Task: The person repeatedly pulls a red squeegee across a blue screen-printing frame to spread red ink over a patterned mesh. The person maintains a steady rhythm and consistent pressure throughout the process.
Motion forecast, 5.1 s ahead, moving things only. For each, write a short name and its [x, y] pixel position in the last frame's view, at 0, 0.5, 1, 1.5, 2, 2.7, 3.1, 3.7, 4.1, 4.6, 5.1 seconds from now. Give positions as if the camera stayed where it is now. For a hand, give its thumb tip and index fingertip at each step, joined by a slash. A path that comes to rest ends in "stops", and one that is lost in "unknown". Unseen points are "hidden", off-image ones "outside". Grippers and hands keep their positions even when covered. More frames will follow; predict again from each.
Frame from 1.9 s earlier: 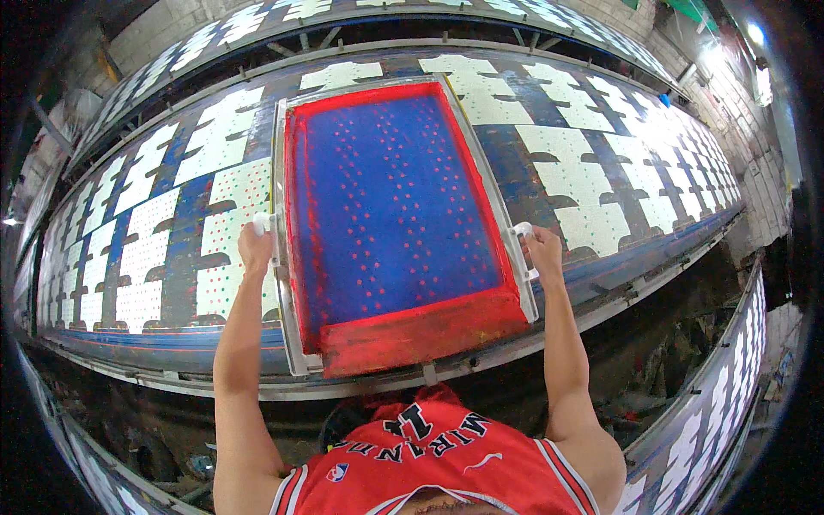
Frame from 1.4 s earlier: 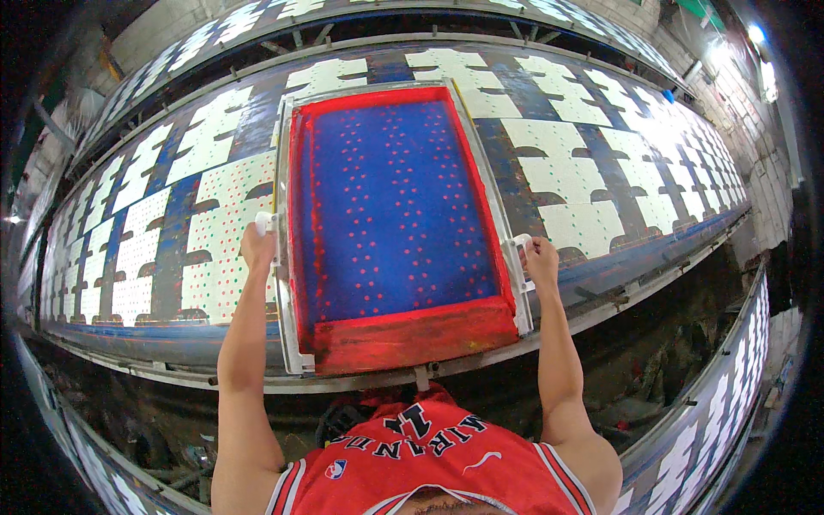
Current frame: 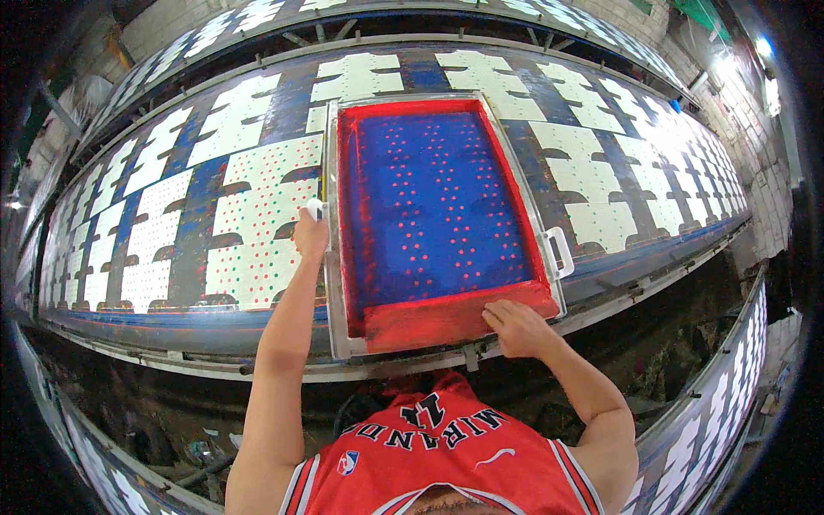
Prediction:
red squeegee: [460, 321] [465, 297] [468, 314] [454, 246] [424, 142] [413, 110] [422, 128] [451, 255] [459, 313] stops
right hand: [499, 333]/[488, 312] [487, 301]/[474, 287] [489, 323]/[480, 307] [474, 252]/[465, 235] [433, 141]/[433, 136] [424, 105]/[425, 101] [433, 122]/[433, 119] [469, 253]/[465, 245] [484, 323]/[475, 305] [492, 328]/[480, 306] [552, 234]/[553, 234]

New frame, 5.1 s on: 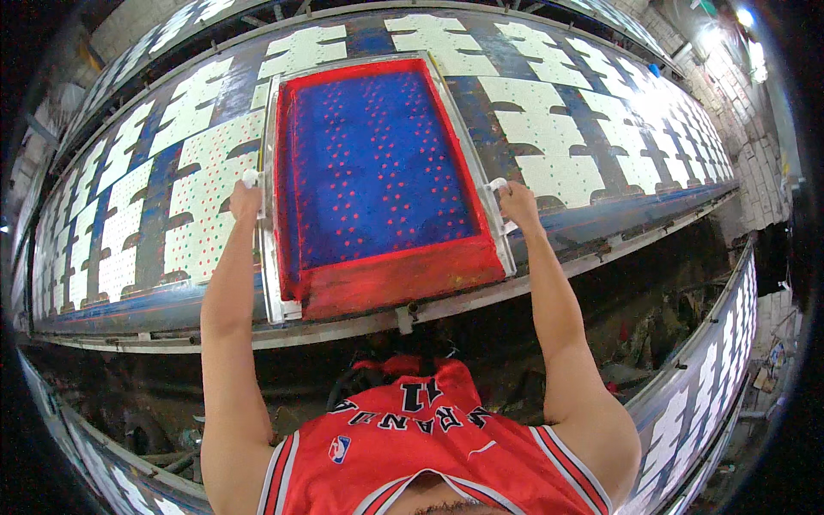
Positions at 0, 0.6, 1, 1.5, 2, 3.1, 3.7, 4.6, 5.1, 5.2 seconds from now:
blue mesh screen-printing frame: [376, 175] [442, 142] [495, 152] [506, 155] [521, 134] [545, 144] [545, 149] [528, 152] stops
red squeegee: [402, 281] [468, 257] [522, 261] [526, 266] [545, 239] [562, 242] [562, 243] [564, 227] stops
left hand: [253, 188]/[243, 185] [283, 156]/[272, 151] [349, 167]/[338, 161] [358, 159]/[347, 152] [386, 144]/[371, 138] [435, 152]/[421, 147] [438, 161]/[421, 155] [440, 154]/[425, 133] stops
right hand: [501, 189]/[504, 189] [564, 164]/[560, 169] [600, 172]/[595, 173] [612, 184]/[606, 185] [616, 166]/[612, 169] [617, 180]/[615, 181] [618, 181]/[619, 180] [600, 225]/[595, 213] [593, 224]/[590, 217] [593, 232]/[590, 223]

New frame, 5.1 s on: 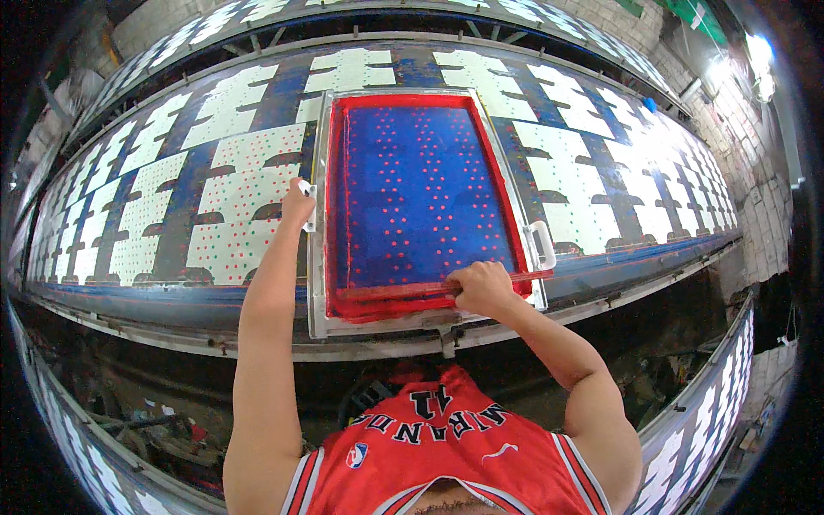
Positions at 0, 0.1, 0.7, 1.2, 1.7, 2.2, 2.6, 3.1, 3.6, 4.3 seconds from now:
red squeegee: [444, 290] [443, 297] [417, 218] [409, 137] [411, 107] [406, 104] [413, 117] [424, 189] [437, 290] [432, 310]
left hand: [307, 198]/[299, 180] [307, 197]/[299, 179] [308, 202]/[300, 184] [303, 211]/[296, 189] [304, 210]/[295, 191] [304, 212]/[295, 191] [302, 214]/[295, 191] [299, 207]/[295, 186] [301, 199]/[296, 178] [295, 200]/[287, 180]
right hand: [455, 297]/[456, 286] [454, 306]/[455, 294] [417, 222]/[423, 217] [412, 136]/[415, 133] [418, 104]/[420, 102] [413, 100]/[414, 99] [421, 111]/[422, 111] [435, 182]/[434, 180] [447, 295]/[449, 286] [481, 326]/[461, 299]

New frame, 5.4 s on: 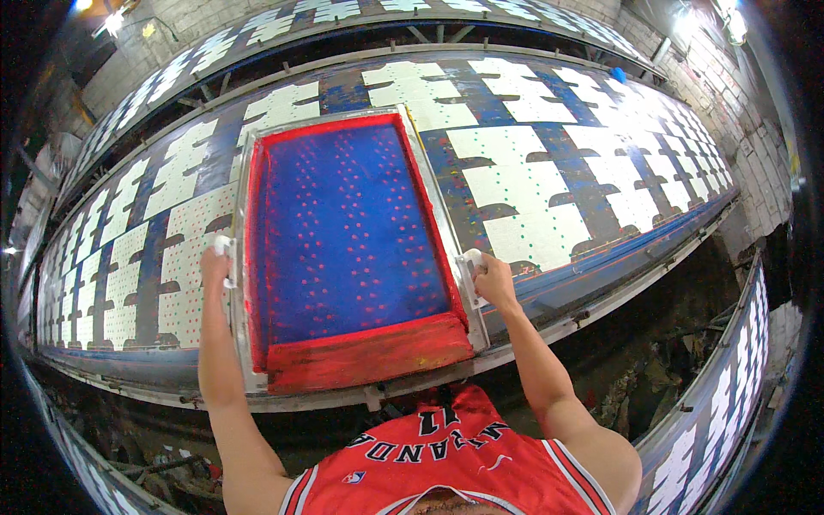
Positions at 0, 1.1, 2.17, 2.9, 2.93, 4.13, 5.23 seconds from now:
blue mesh screen-printing frame: [345, 239] [509, 195] [514, 207] [502, 212] [503, 213] [505, 209] [501, 205]
red squeegee: [369, 355] [552, 293] [552, 302] [561, 302] [561, 302] [553, 281] [494, 169]
left hand: [225, 257]/[219, 253] [387, 218]/[375, 216] [400, 228]/[387, 227] [401, 229]/[389, 219] [402, 229]/[391, 219] [408, 222]/[398, 203] [412, 232]/[397, 210]
right hand: [478, 269]/[478, 265] [603, 218]/[600, 212] [606, 231]/[603, 224] [604, 269]/[600, 249] [602, 284]/[595, 261] [573, 284]/[568, 276] [512, 170]/[512, 165]

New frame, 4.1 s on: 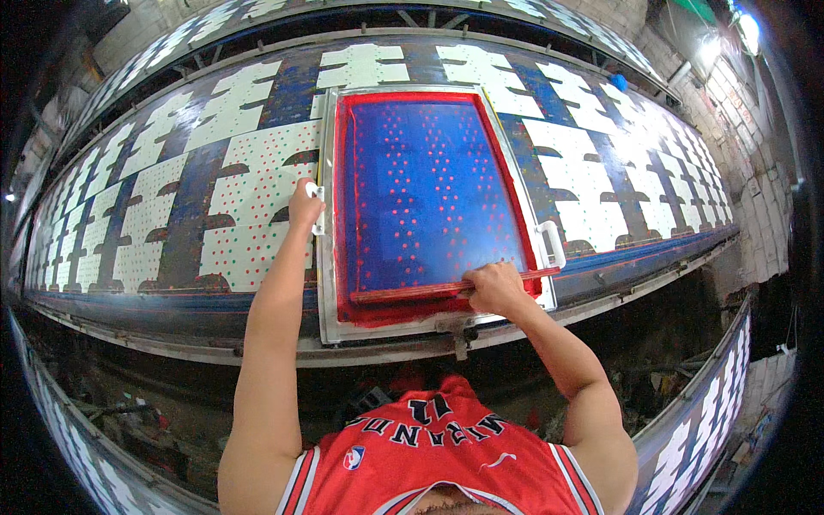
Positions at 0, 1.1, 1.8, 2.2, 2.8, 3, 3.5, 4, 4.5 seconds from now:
red squeegee: [453, 288] [425, 157] [417, 101] [415, 114] [430, 210] [437, 258] [443, 314] stops
right hand: [472, 296]/[470, 285] [439, 160]/[441, 154] [426, 100]/[431, 95] [428, 109]/[431, 105] [447, 208]/[452, 203] [455, 260]/[459, 253] [441, 336]/[461, 305] [445, 339]/[461, 306] [550, 237]/[560, 233]

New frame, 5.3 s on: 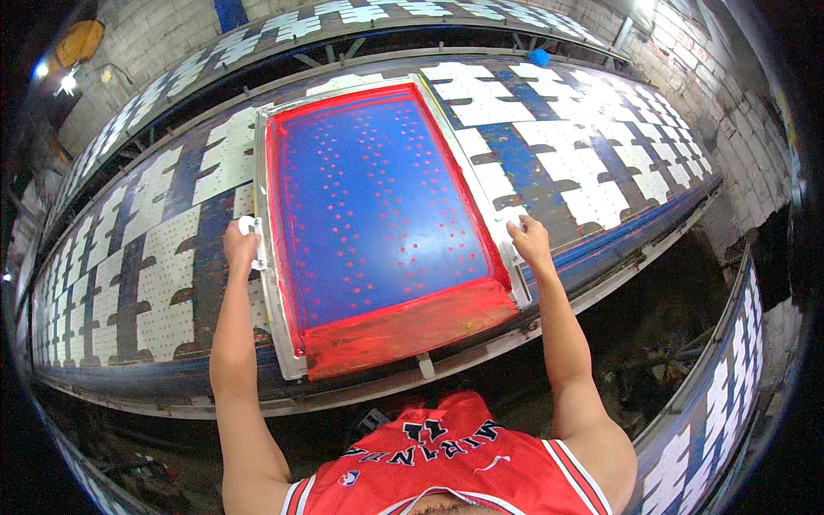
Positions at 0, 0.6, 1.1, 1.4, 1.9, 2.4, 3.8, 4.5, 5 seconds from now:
blue mesh screen-printing frame: [373, 214] [446, 208] [451, 212] [455, 211] [457, 218] stops
red squeegee: [411, 330] [489, 315] [498, 311] [502, 309] [508, 308] [508, 308] [504, 310] [493, 298] [499, 304]
left hand: [255, 236]/[246, 225] [324, 238]/[313, 231] [330, 238]/[318, 231] [335, 237]/[324, 229] [339, 241]/[325, 233] [339, 240]/[326, 231] [341, 240]/[325, 224] [343, 239]/[333, 219] [347, 237]/[336, 217]
right hand: [508, 225]/[520, 220] [556, 224]/[559, 225] [564, 223]/[566, 227] [566, 222]/[567, 227] [564, 226]/[570, 225] [592, 283]/[588, 263] [531, 323]/[515, 301] [507, 300]/[500, 289] [516, 311]/[506, 299]

